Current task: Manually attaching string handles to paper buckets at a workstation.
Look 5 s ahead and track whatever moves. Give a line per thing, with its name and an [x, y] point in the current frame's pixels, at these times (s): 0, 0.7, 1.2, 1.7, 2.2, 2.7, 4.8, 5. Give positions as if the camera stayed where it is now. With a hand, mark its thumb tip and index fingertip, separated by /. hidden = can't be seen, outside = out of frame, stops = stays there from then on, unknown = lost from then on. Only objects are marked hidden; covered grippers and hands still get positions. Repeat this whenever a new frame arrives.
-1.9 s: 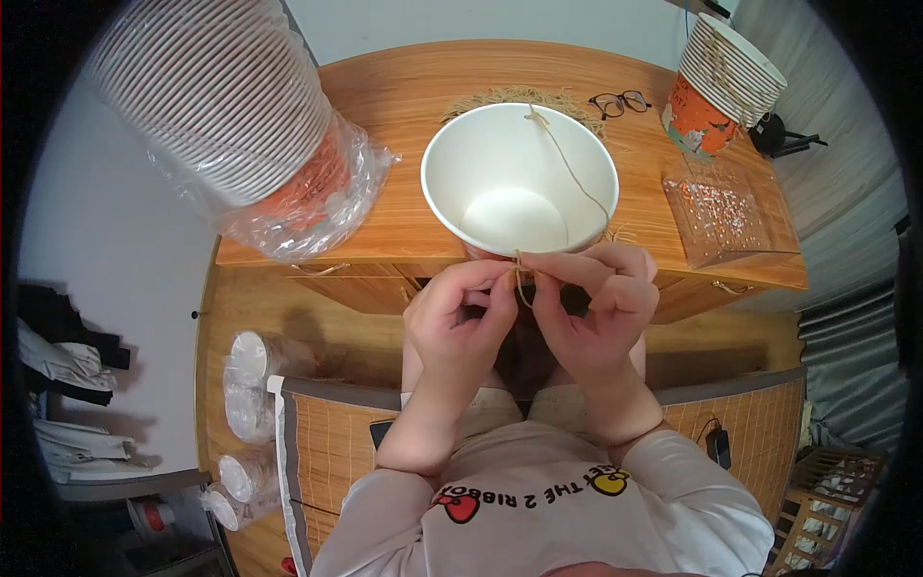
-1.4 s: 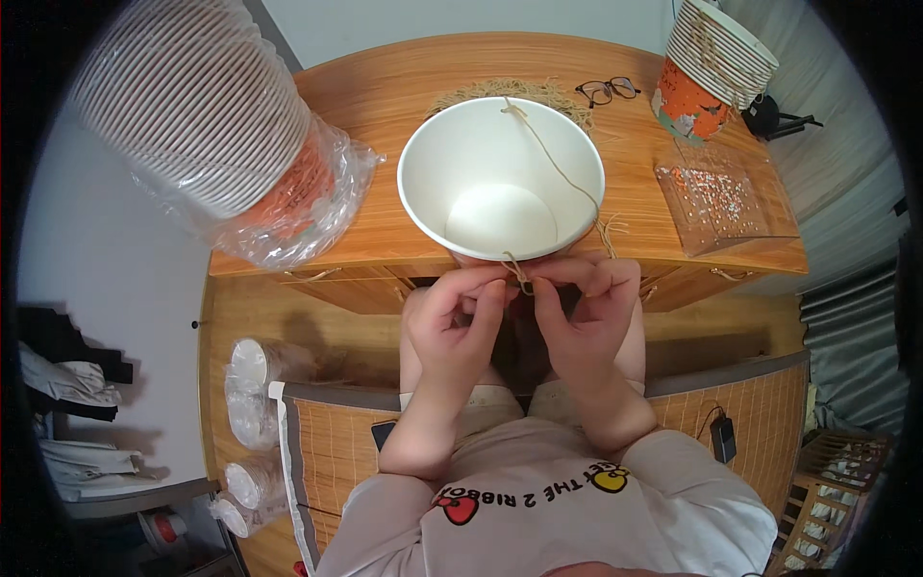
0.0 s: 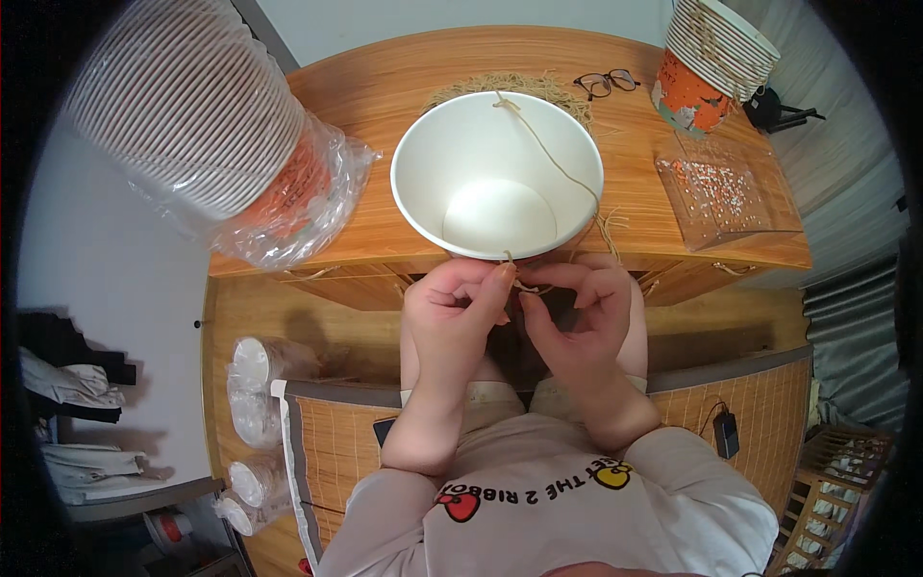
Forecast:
orange paper bucket with white interior: [498, 177] [497, 177] [492, 176] [491, 173] [540, 255] [744, 31] [734, 29] [735, 22]
tan twine string: [593, 195] [593, 194] [589, 193] [575, 208] [595, 172] [711, 120] hidden hidden
left hand: [504, 271]/[504, 270] [501, 266]/[501, 266] [500, 274]/[500, 270] [502, 282]/[498, 276] [535, 378]/[532, 379] [187, 205]/[152, 181] unknown
right hand: [524, 294]/[571, 296] [531, 295]/[586, 295] [526, 293]/[558, 294] [518, 317]/[522, 314] [643, 272]/[620, 209] [818, 78]/[809, 52] [771, 45]/[773, 54] [705, 66]/[706, 50]

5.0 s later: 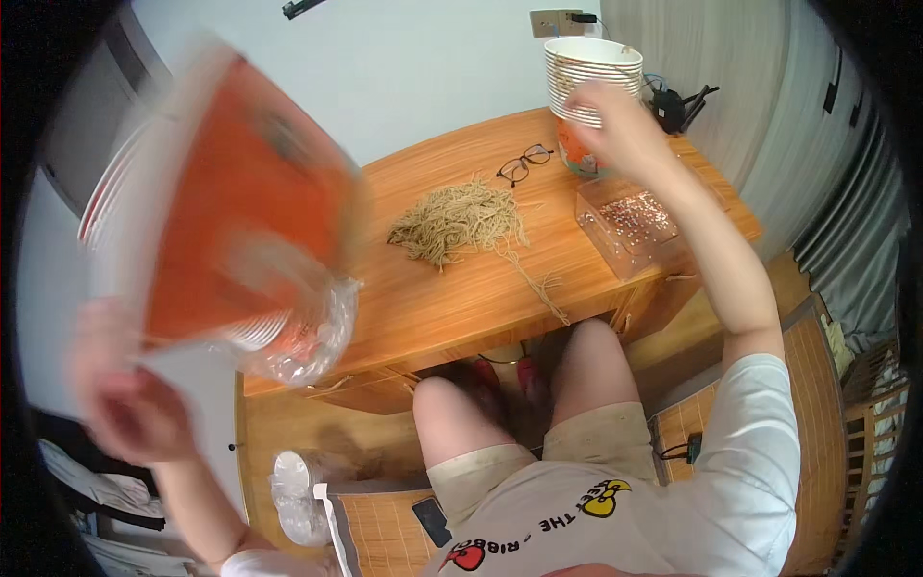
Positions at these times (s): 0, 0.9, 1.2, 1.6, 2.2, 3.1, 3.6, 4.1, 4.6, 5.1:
orange paper bucket with white interior: [238, 195] [421, 307] stops
tan twine string: hidden hidden [586, 310] [532, 452] hidden hidden [427, 381] [429, 378] [431, 369] [431, 384]
left hand: [125, 371]/[112, 343] [415, 364]/[408, 350] [492, 458]/[476, 441] [523, 450]/[533, 411] [504, 421]/[517, 409] [494, 413]/[500, 414] [425, 391]/[427, 401] [426, 386]/[428, 397] [427, 377]/[429, 389] [436, 382]/[433, 381]
right hand: [575, 122]/[573, 106] [490, 236]/[492, 234] [582, 340]/[584, 335] [513, 445]/[501, 430] [505, 405]/[483, 397] [495, 413]/[509, 400] [465, 395]/[471, 387] [462, 395]/[470, 387] [456, 376]/[444, 354] [450, 373]/[434, 357]

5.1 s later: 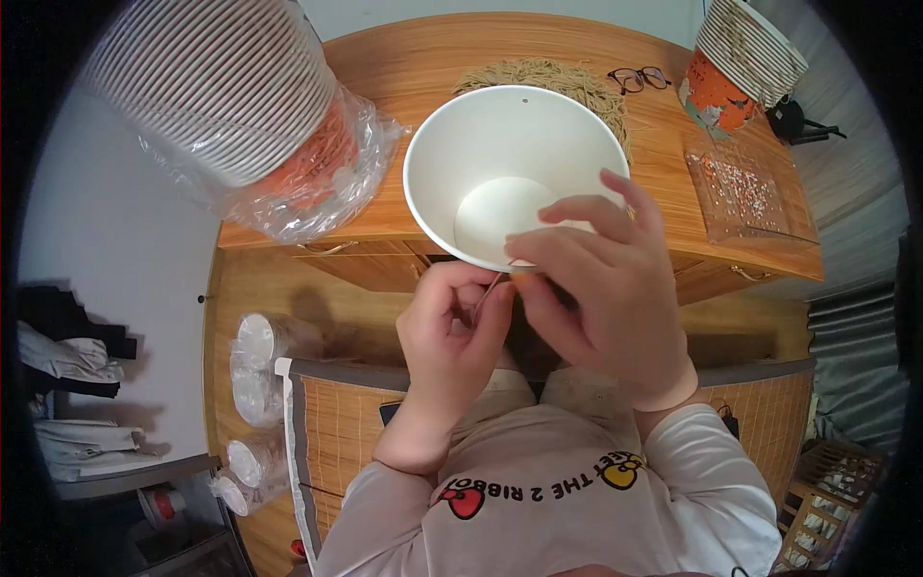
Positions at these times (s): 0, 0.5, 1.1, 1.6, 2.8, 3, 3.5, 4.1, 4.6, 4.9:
orange paper bucket with white interior: [516, 179] [545, 175] [561, 175] [579, 177] [585, 172] stops
tan twine string: [493, 286] [553, 277] [565, 293] [569, 311] [567, 265] [562, 264] [562, 255] [559, 268] stops
left hand: [494, 283]/[492, 281] [540, 289]/[560, 284] [560, 296]/[571, 283] [565, 303]/[572, 283] [553, 287]/[552, 268] [548, 279]/[540, 262] [551, 268]/[541, 257] [545, 281]/[539, 268] stops
right hand: [535, 281]/[519, 250] [553, 356]/[540, 315] [565, 311]/[594, 299] [568, 335]/[569, 335] [567, 302]/[616, 277] [563, 294]/[579, 274] [572, 289]/[588, 277] [568, 292]/[570, 269] [575, 284]/[567, 273] [575, 284]/[596, 277]

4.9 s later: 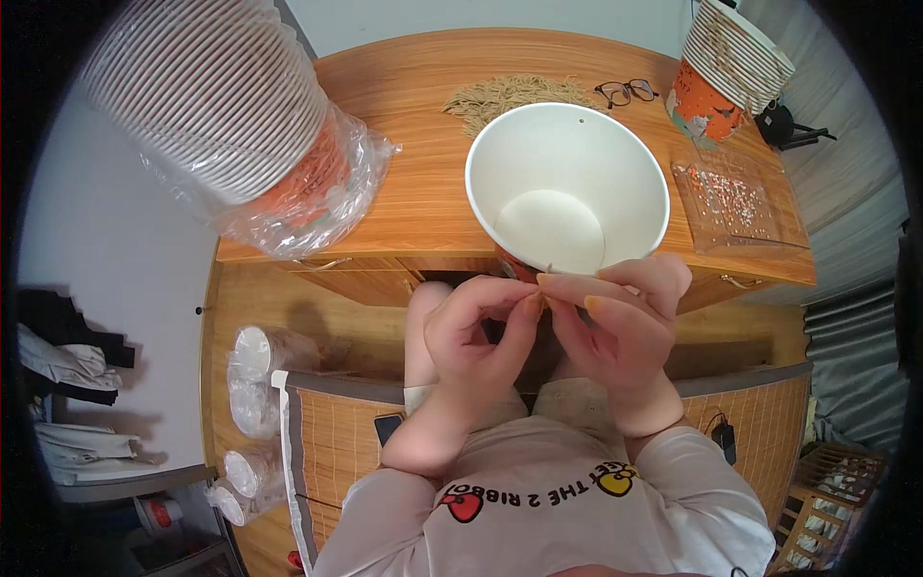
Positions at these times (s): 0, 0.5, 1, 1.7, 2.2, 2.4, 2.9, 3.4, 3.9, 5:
orange paper bucket with white interior: [567, 190] [566, 191] [567, 195] [565, 191] [561, 189] [558, 189] [554, 185] [554, 188] [557, 225] [540, 195]
tan twine string: [544, 288] [547, 287] [553, 291] [555, 278] [544, 288] [538, 290] [535, 283] [525, 319] [614, 365] [527, 218]
left hand: [531, 300]/[526, 287] [534, 300]/[531, 291] [542, 302]/[537, 296] [545, 285]/[546, 273] [537, 289]/[539, 277] [541, 308]/[542, 295] [540, 302]/[541, 294] [521, 290]/[512, 273] [396, 257]/[460, 189] [526, 363]/[523, 356]
right hand: [557, 298]/[573, 291] [555, 304]/[554, 292] [567, 303]/[619, 302] [557, 303]/[611, 295] [558, 310]/[610, 301] [540, 319]/[564, 304] [528, 331]/[540, 314] [531, 364]/[541, 358] [662, 392]/[699, 354] [549, 303]/[545, 283]

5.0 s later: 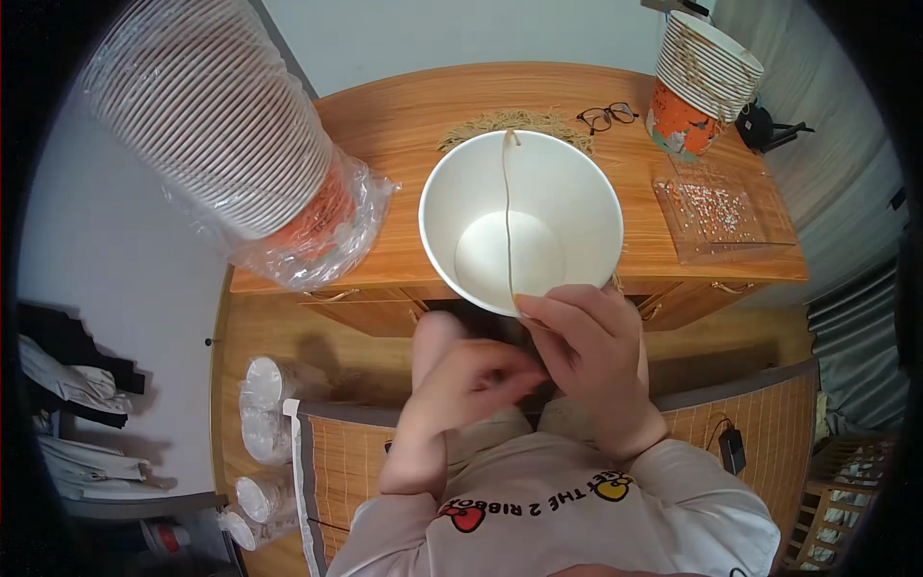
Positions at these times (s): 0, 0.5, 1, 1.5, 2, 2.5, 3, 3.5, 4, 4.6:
tan twine string: [509, 245] [495, 261] [587, 267] [559, 275] [566, 277] [579, 260] stops
left hand: [521, 378]/[518, 372] [547, 357]/[563, 325] [480, 314]/[508, 335] [554, 340]/[578, 343] [451, 324]/[482, 342] [497, 330]/[515, 340] [535, 345]/[539, 342] [524, 336]/[515, 344] [515, 322]/[506, 336] [531, 339]/[525, 333]
right hand: [535, 320]/[527, 301] [523, 316]/[514, 294] [622, 316]/[646, 304] [583, 345]/[589, 340] [575, 347]/[581, 343] [590, 330]/[606, 317] [549, 351]/[591, 313] [548, 338]/[577, 307] [563, 328]/[577, 312] [540, 338]/[559, 311]

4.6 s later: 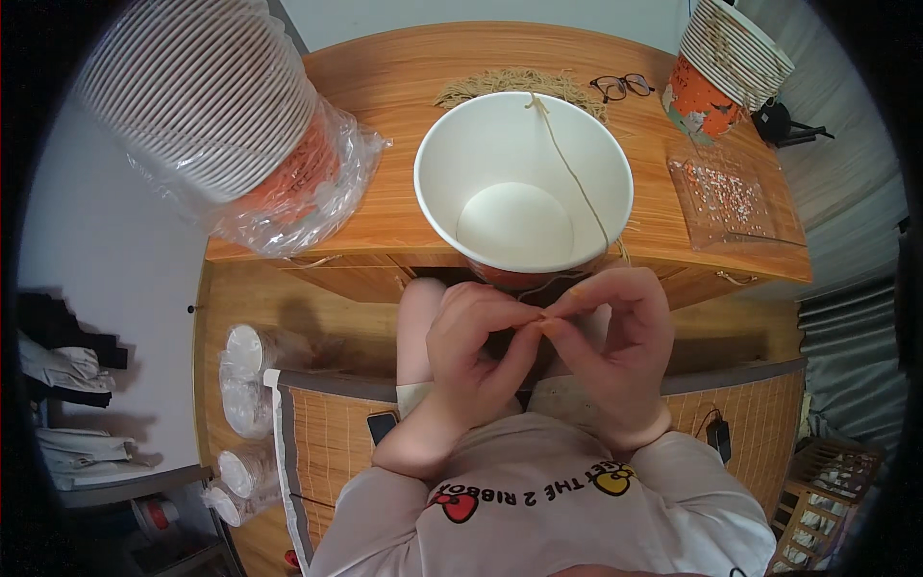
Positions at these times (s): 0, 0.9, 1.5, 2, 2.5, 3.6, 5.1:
tan twine string: [603, 232] [603, 234] [602, 233] [602, 232] [602, 233] [580, 194] [587, 200]
left hand: [535, 322]/[530, 315] [537, 329]/[536, 323] [542, 332]/[539, 327] [511, 307]/[511, 305] [500, 289]/[491, 288] [509, 280]/[506, 276] [538, 305]/[516, 289]
right hand: [548, 323]/[573, 295] [554, 317]/[555, 293] [550, 316]/[565, 293] [566, 322]/[591, 295] [562, 324]/[581, 307] [552, 290]/[528, 253] [554, 264]/[577, 240]

